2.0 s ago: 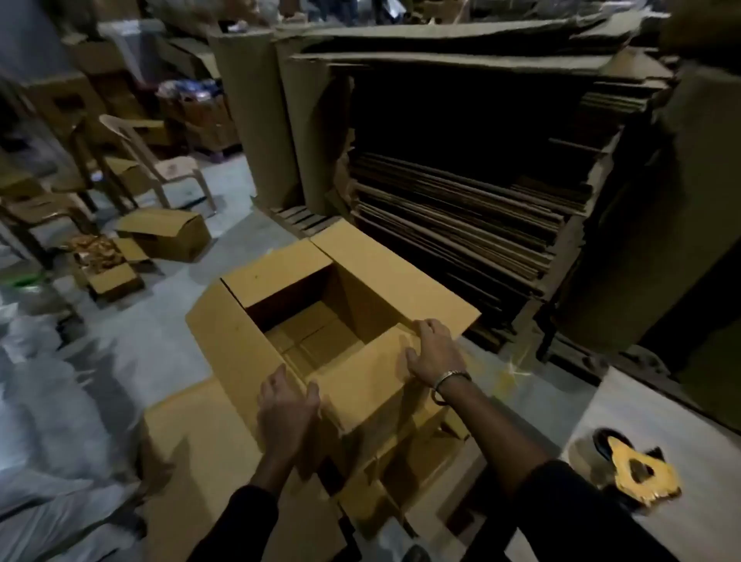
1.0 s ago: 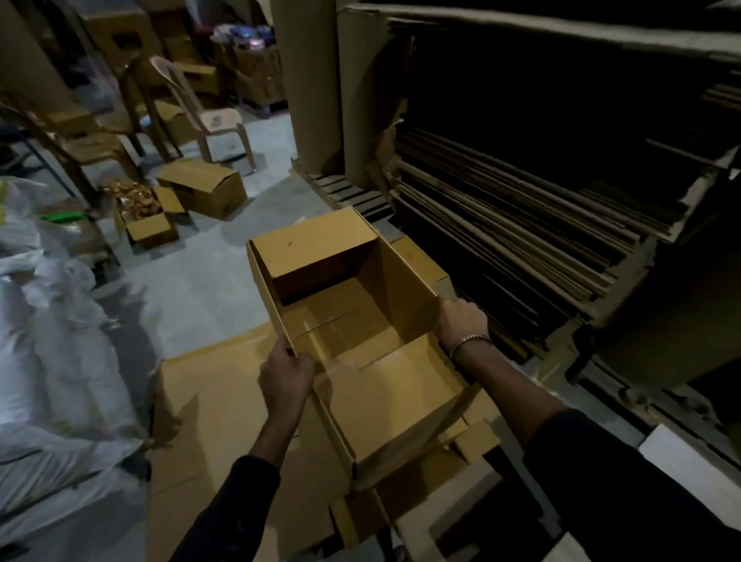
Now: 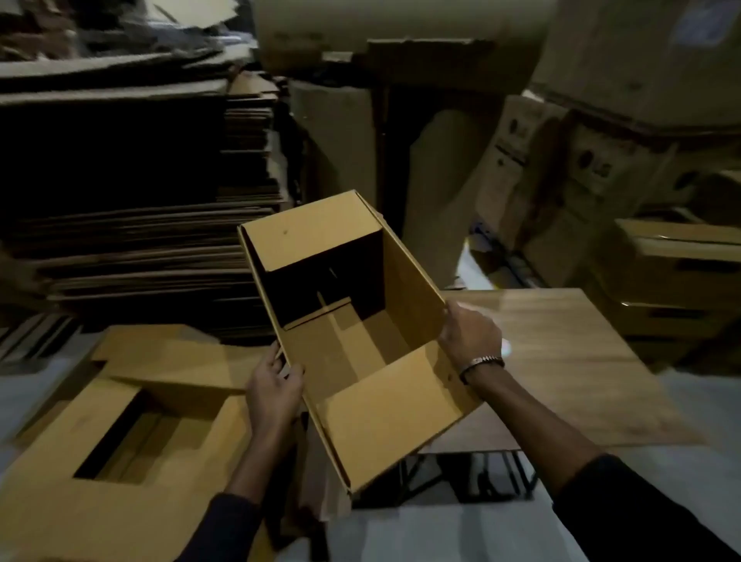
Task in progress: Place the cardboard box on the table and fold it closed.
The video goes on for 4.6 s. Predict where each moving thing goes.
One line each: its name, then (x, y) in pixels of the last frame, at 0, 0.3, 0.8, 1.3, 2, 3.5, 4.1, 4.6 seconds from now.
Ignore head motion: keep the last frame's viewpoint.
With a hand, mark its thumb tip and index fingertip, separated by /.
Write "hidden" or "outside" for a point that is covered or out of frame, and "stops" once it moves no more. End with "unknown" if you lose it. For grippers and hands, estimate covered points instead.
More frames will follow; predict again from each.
brown cardboard box: (353, 336) (460, 346) (520, 342) (529, 342) (524, 336) (521, 343) (512, 340) (531, 329)
left hand: (299, 361)/(275, 340) (410, 354)/(401, 330) (479, 341)/(472, 317) (487, 332)/(474, 314) (476, 300)/(461, 269) (484, 308)/(479, 297) (452, 347)/(443, 359) (560, 321)/(549, 324)
right hand: (452, 319)/(449, 311) (566, 350)/(564, 345) (608, 346)/(611, 338) (559, 341)/(557, 334) (663, 400)/(662, 385) (646, 345)/(654, 348) (591, 306)/(590, 300) (567, 321)/(564, 323)

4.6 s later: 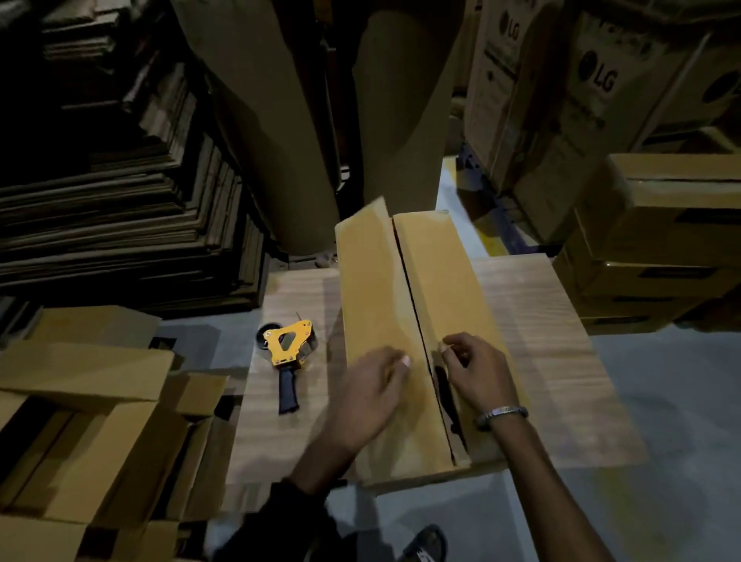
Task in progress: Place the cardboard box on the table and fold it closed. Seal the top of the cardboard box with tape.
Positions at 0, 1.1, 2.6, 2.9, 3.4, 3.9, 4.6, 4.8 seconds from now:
yellow tape dispenser gun: (286, 348) (272, 338) (367, 313) (436, 335) (516, 340) (502, 321) (436, 267) (422, 229)
left hand: (409, 362)/(408, 357) (226, 365)/(237, 362) (322, 291)/(335, 303) (383, 310)/(390, 314) (447, 341)/(456, 330) (440, 308)/(452, 314) (384, 252)/(396, 254) (382, 210)/(387, 207)
right hand: (445, 344)/(444, 344) (262, 368)/(282, 359) (344, 368)/(337, 360) (427, 395)/(412, 390) (522, 413)/(490, 401) (507, 379)/(479, 379) (423, 297)/(426, 306) (404, 261)/(408, 264)

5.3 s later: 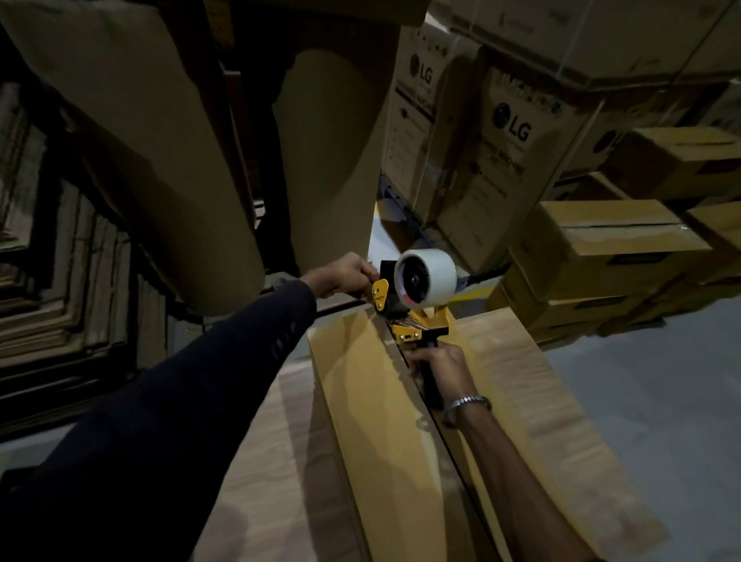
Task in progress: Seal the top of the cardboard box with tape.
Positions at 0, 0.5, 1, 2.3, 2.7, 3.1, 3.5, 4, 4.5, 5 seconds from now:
yellow tape dispenser gun: (415, 311) (402, 319) (410, 319) (419, 352) (420, 354) (439, 399) (442, 407) (468, 463) (477, 482) (524, 550)
left hand: (366, 296)/(378, 297) (363, 306)/(368, 304) (353, 315)/(372, 293) (377, 325)/(376, 314) (380, 315)/(375, 307) (383, 316)/(376, 301) (400, 365)/(405, 330) (409, 369)/(401, 330) (423, 433)/(418, 394) (447, 485)/(440, 438)
right hand: (410, 359)/(409, 362) (401, 363)/(397, 362) (402, 367)/(398, 372) (425, 411)/(421, 412) (424, 415)/(424, 413) (450, 468)/(450, 473) (447, 470)/(448, 479) (483, 546)/(484, 547) (493, 557)/outside outside

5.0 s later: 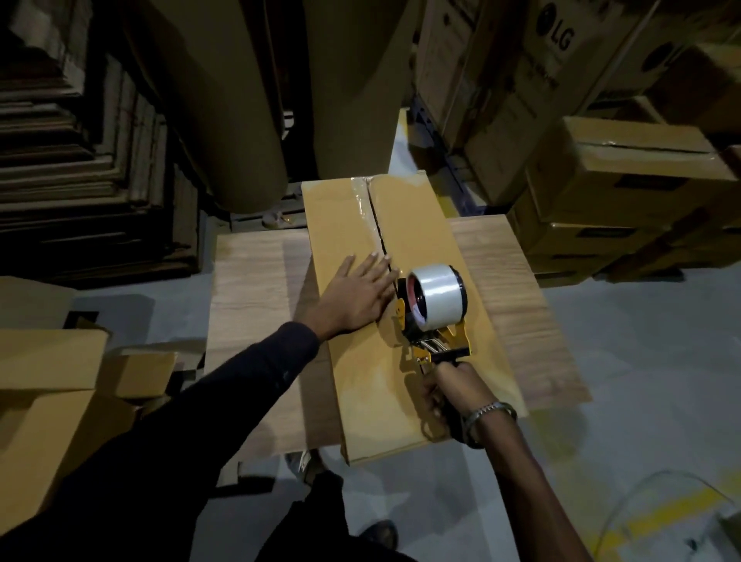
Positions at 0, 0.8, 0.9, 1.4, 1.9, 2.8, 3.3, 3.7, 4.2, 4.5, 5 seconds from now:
yellow tape dispenser gun: (435, 327) (461, 407) (462, 406) (453, 414) (496, 486) (490, 507) (485, 519) (483, 518) (485, 529) (425, 561) outside
left hand: (391, 289)/(395, 264) (398, 298)/(392, 270) (409, 314)/(398, 282) (417, 360)/(416, 313) (427, 351)/(418, 312) (431, 353)/(420, 322) (426, 465)/(448, 407) (416, 460)/(450, 409) (420, 467)/(450, 412) (418, 467)/(450, 413) (466, 445)/(449, 409)
right hand: (432, 379)/(425, 390) (457, 483)/(452, 487) (460, 481)/(453, 489) (451, 482)/(450, 494) (474, 549)/outside outside outside outside outside outside outside

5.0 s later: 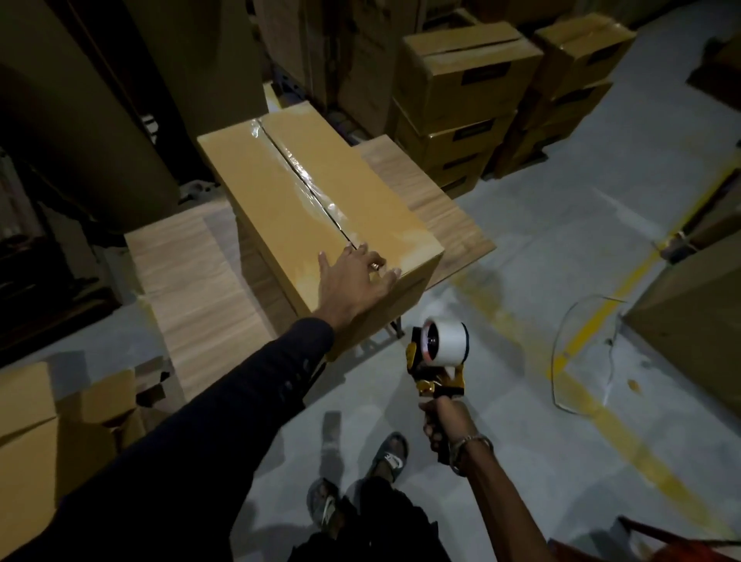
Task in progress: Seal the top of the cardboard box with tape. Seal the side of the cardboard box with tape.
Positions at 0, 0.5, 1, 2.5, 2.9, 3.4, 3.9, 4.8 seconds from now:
brown cardboard box: (318, 214) (318, 214) (319, 229) (284, 219) stops
yellow tape dispenser gun: (438, 365) (474, 269) (480, 215) (434, 73) (432, 90) (427, 89) (402, 112) (409, 119)
left hand: (398, 268)/(382, 261) (415, 268)/(385, 239) (375, 239)/(357, 226) (380, 94)/(412, 125) (384, 89)/(404, 124) (378, 114)/(383, 116) (370, 134)/(376, 134) (376, 137)/(378, 144)
right hand: (424, 412)/(427, 423) (449, 312)/(439, 312) (436, 235)/(438, 258) (421, 112)/(414, 126) (426, 124)/(421, 131) (422, 122)/(418, 129) (395, 154)/(390, 156) (398, 157)/(390, 162)

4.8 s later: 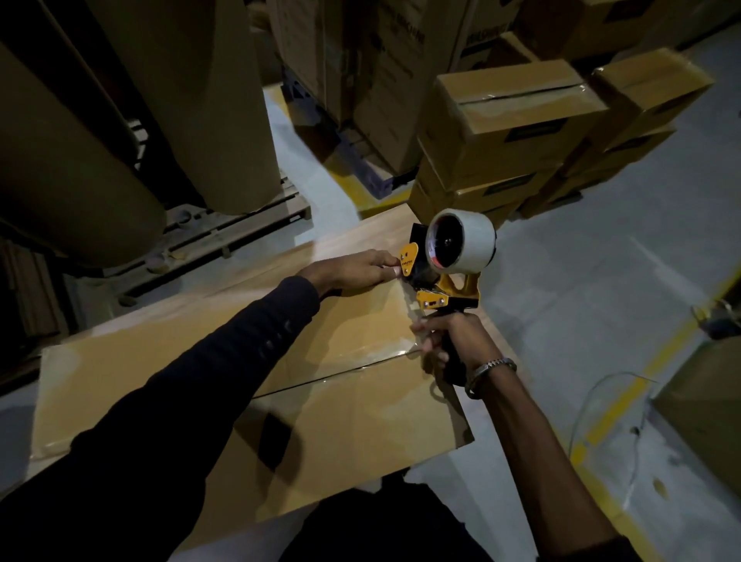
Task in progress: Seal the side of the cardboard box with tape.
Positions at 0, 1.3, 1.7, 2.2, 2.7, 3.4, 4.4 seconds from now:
yellow tape dispenser gun: (447, 272) (461, 324) (483, 368) (494, 375) (517, 425) (535, 485) (517, 496)
left hand: (396, 271)/(398, 284) (415, 281)/(418, 277) (414, 283)/(415, 283) (433, 320)/(429, 313) (450, 372)/(446, 362) (468, 404)/(462, 394) (483, 415)/(468, 393)
right hand: (426, 329)/(414, 330) (454, 389)/(442, 394) (473, 432)/(462, 440) (485, 446)/(474, 453) (508, 505)/(493, 509) outside outside

